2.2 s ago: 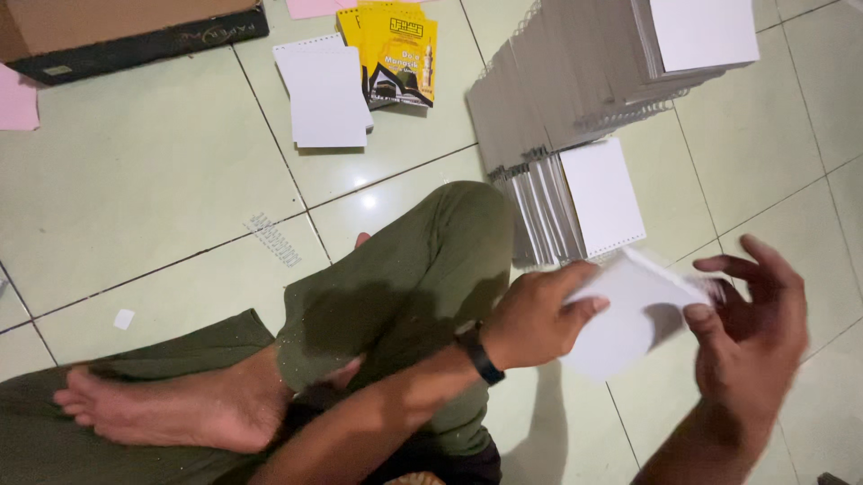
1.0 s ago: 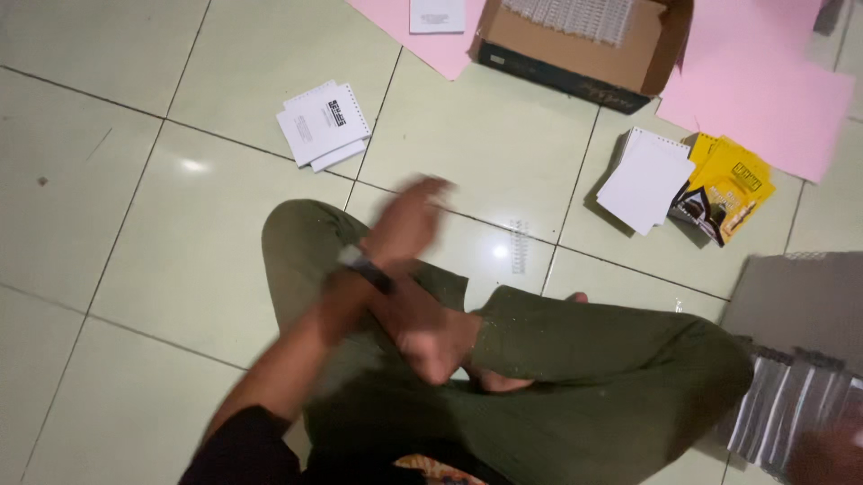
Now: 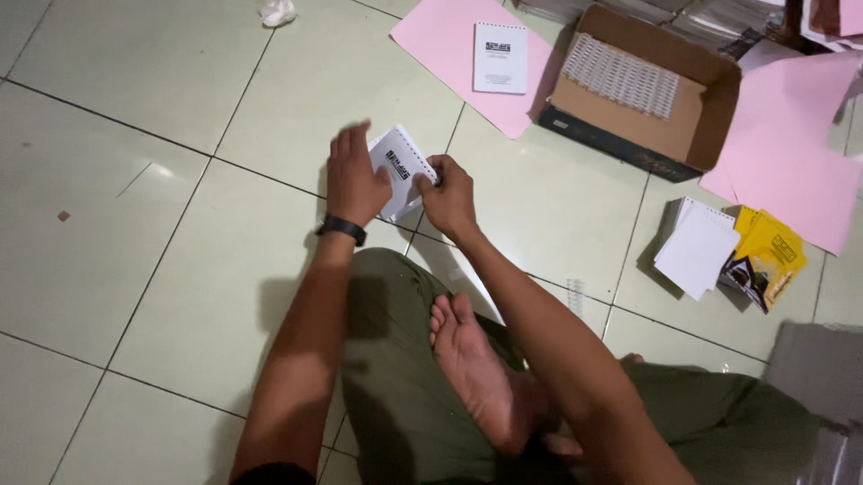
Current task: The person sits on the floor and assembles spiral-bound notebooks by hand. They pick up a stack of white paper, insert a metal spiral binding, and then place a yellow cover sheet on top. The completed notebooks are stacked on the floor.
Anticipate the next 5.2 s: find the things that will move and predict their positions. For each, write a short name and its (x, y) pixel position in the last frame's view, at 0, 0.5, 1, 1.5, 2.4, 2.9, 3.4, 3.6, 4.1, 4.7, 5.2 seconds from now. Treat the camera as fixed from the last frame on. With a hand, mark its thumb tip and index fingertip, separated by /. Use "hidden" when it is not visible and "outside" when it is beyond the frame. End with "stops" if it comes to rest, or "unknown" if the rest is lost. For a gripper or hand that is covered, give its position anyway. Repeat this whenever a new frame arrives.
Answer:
printed white paper stack: (402, 172) (588, 192) (615, 215) (661, 258) (657, 288) (631, 285) (628, 224) (605, 220) (601, 231) (604, 245) (633, 253)
yellow cover sheet: (766, 261) (766, 261) (766, 261) (766, 261) (772, 256) (639, 273) (599, 264) (594, 261) (591, 266) (589, 276) hidden
blank white punched sheet: (699, 251) (699, 251) (699, 251) (699, 251) (699, 251) (699, 251) (699, 251) (702, 241) (714, 245) (712, 265) (615, 255)
left hand: (381, 176)/(371, 131) (566, 188)/(558, 163) (585, 216)/(584, 199) (626, 256)/(618, 234) (632, 278)/(628, 256) (644, 251)/(627, 239) (608, 253)/(598, 235) (606, 252)/(594, 233) (597, 258)/(589, 246) (595, 257)/(588, 258) (615, 254)/(604, 222)
right hand: (418, 179)/(422, 168) (577, 213)/(595, 185) (599, 231)/(609, 222) (636, 277)/(643, 266) (764, 293)/(757, 297) (659, 319)/(645, 300) (679, 288)/(688, 256) (691, 286)/(685, 262) (705, 281)/(699, 278) (694, 297)/(685, 282) (619, 273)/(636, 239)

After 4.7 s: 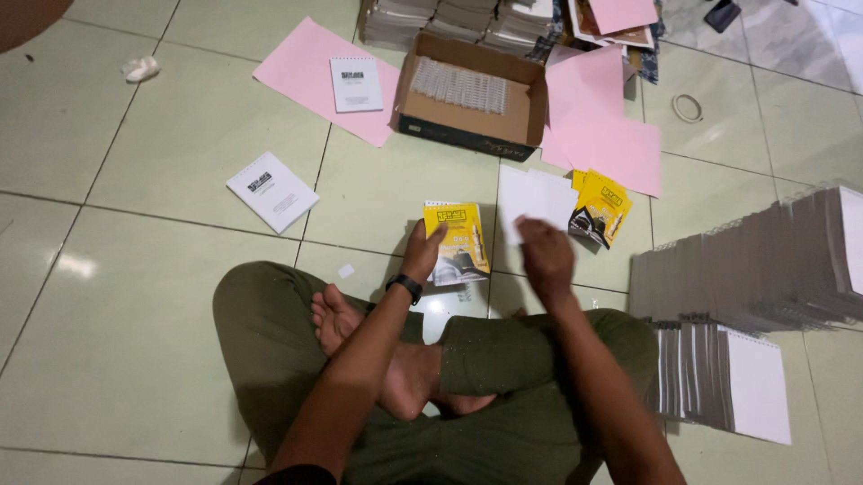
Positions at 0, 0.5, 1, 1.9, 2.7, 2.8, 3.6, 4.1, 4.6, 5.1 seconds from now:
printed white paper stack: (442, 205) (470, 210) (458, 189) (401, 230) (400, 333) (421, 350) (470, 385) (485, 396) (484, 407) (486, 406)
blank white punched sheet: (530, 205) (467, 218) (459, 195) (401, 233) (401, 336) (422, 353) (471, 387) (486, 397) (485, 407) (487, 408)
metal spiral binding: (462, 287) (462, 287) (462, 287) (453, 262) (478, 281) (488, 289) (490, 325) (503, 339) (505, 349) (501, 351)
left hand: (446, 220)/(445, 225) (461, 214)/(449, 191) (445, 196)/(431, 181) (401, 235)/(376, 225) (388, 323)/(376, 307) (416, 335)/(403, 327) (468, 377)/(471, 351) (475, 395)/(473, 374) (471, 401)/(477, 369) (467, 409)/(477, 369)
right hand: (524, 233)/(514, 223) (475, 232)/(483, 203) (459, 205)/(465, 192) (456, 282)/(465, 274) (476, 279)/(474, 262) (491, 289)/(488, 269) (501, 341)/(493, 306) (498, 350)/(496, 334) (498, 364)/(482, 320) (495, 355)/(494, 354)

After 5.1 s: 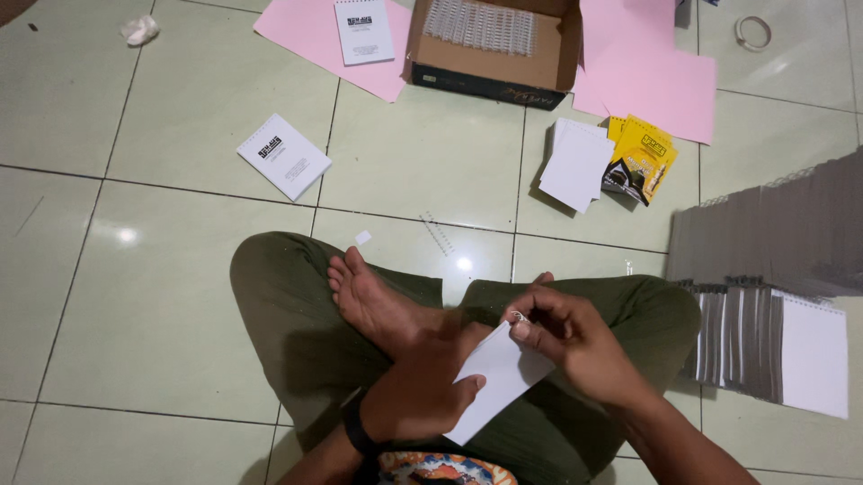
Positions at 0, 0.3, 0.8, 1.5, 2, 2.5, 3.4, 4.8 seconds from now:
printed white paper stack: (500, 379) (500, 383) (548, 364) (577, 383) (528, 400) (496, 390) (505, 385) (542, 383)
blank white punched sheet: (500, 381) (500, 386) hidden hidden hidden (495, 399) (505, 388) hidden
metal spiral binding: (519, 319) (526, 322) (581, 342) (618, 402) (564, 396) (537, 369) (544, 353) (571, 369)
left hand: (480, 381)/(491, 340) (484, 383)/(495, 344) (501, 386)/(538, 340) (532, 377)/(558, 373) (475, 409)/(515, 382) (466, 397)/(487, 364) (483, 388)/(494, 351) (498, 398)/(551, 365)
right hand: (510, 326)/(509, 325) (515, 331)/(510, 318) (572, 349)/(575, 341) (600, 411)/(606, 369) (566, 396)/(550, 378) (540, 389)/(541, 377) (542, 381)/(554, 368) (564, 369)/(555, 363)

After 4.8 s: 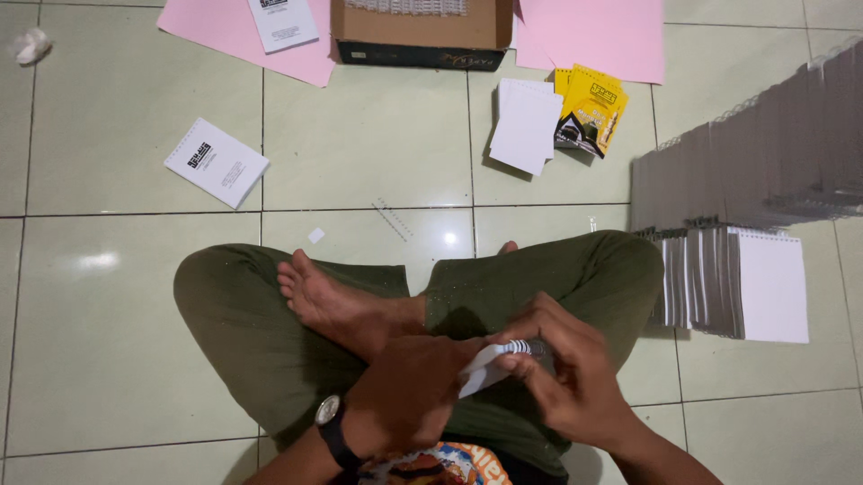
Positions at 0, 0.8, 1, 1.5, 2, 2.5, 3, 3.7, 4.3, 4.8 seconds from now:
printed white paper stack: (491, 366) (497, 363) (497, 366) (505, 365) (515, 374) (521, 372) (583, 356) (657, 358) (688, 342) (717, 355)
blank white punched sheet: hidden hidden hidden hidden hidden hidden (592, 357) (674, 355) (704, 339) (737, 351)
metal spiral binding: (519, 348) (523, 360) (533, 358) (548, 359) (546, 348) (552, 345) (632, 323) (730, 326) (761, 320) (788, 324)
left hand: (456, 384)/(505, 343) (459, 384)/(497, 348) (461, 385)/(493, 346) (465, 382)/(498, 347) (487, 384)/(519, 352) (494, 379)/(526, 348) (562, 360)/(590, 325) (671, 341)/(690, 313) (700, 329)/(716, 292) (729, 339)/(754, 309)
right hand: (502, 353)/(496, 347) (521, 374)/(534, 349) (521, 373)/(548, 354) (535, 372)/(535, 338) (538, 372)/(552, 353) (552, 364)/(539, 346) (619, 333)/(623, 326) (729, 344)/(729, 357) (750, 339)/(757, 335) (769, 324)/(779, 317)

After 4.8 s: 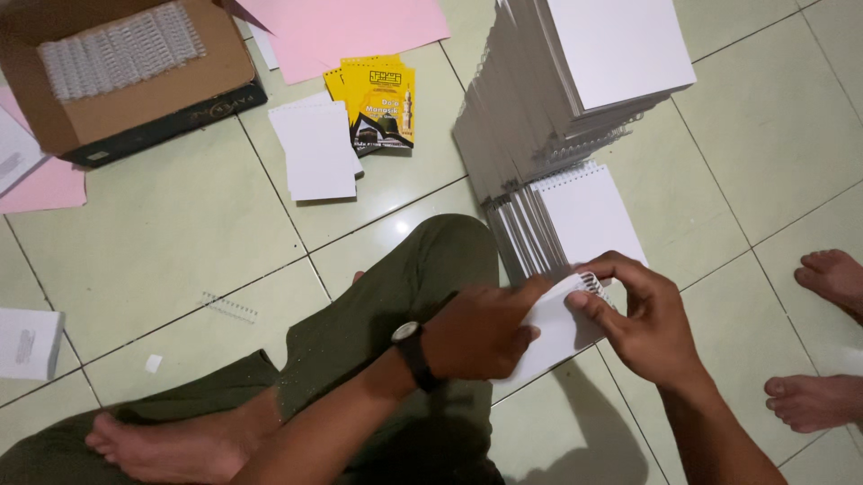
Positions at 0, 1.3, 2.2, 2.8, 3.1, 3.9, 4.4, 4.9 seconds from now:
printed white paper stack: (554, 331) hidden (573, 240) stops
printed white paper stack: (27, 344) (27, 344) (1, 344) (211, 214) (199, 223) (224, 254) (215, 254) (235, 283)
blank white punched sheet: (554, 333) hidden hidden (561, 246) stops
metal spiral binding: (592, 284) hidden hidden (536, 192) stops
yellow cover sheet: (383, 108) (383, 108) (383, 108) (383, 108) (383, 108) (366, 101) (328, 111) (221, 234)
left hand: (535, 331)/(553, 284) outside (28, 342)/(9, 362) (200, 230)/(176, 215) (193, 235)/(175, 222) (218, 255)/(212, 232) (210, 255)/(200, 236) (197, 247)/(190, 236)
right hand: (568, 297)/(575, 286) (242, 306)/(230, 279) (28, 335)/(26, 308) (227, 222)/(221, 205) (222, 239)/(221, 214) (374, 146)/(369, 147) (340, 149)/(319, 140) (278, 229)/(262, 193)

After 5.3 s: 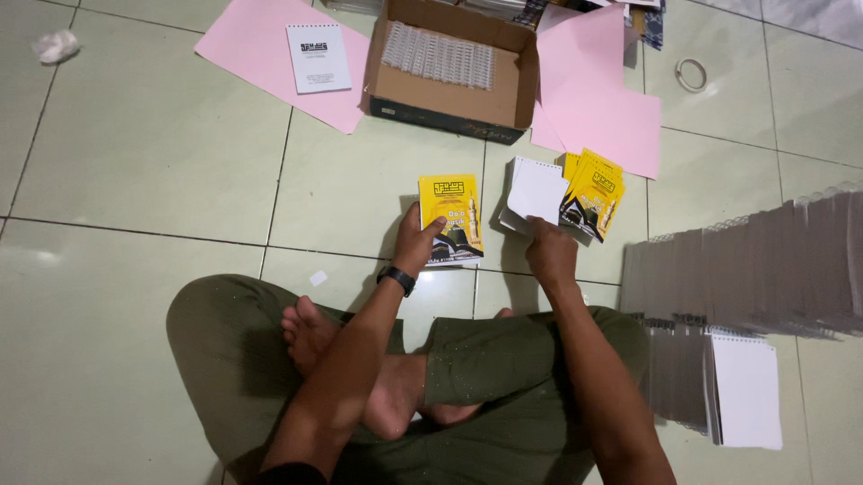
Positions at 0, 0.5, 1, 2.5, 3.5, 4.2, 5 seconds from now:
printed white paper stack: (452, 263) (445, 221) (443, 193) (442, 207) (422, 247) (426, 277) (431, 291)
yellow cover sheet: (450, 218) (454, 176) hidden hidden hidden hidden hidden
blank white punched sheet: (537, 193) (445, 221) (443, 200) (442, 211) (423, 248) (426, 278) (431, 292)
metal spiral binding: (408, 281) (408, 281) (408, 281) (408, 281) (481, 237) (467, 243) (465, 259)
left hand: (451, 219)/(444, 208) (443, 214)/(434, 199) (431, 210)/(416, 181) (430, 217)/(417, 195) (413, 247)/(404, 225) (427, 273)/(425, 247) (432, 291)/(438, 259)
right hand: (544, 238)/(529, 219) (452, 260)/(451, 232) (449, 214)/(456, 205) (450, 228)/(463, 203) (474, 240)/(481, 223) (451, 242)/(457, 234) (451, 250)/(451, 248)

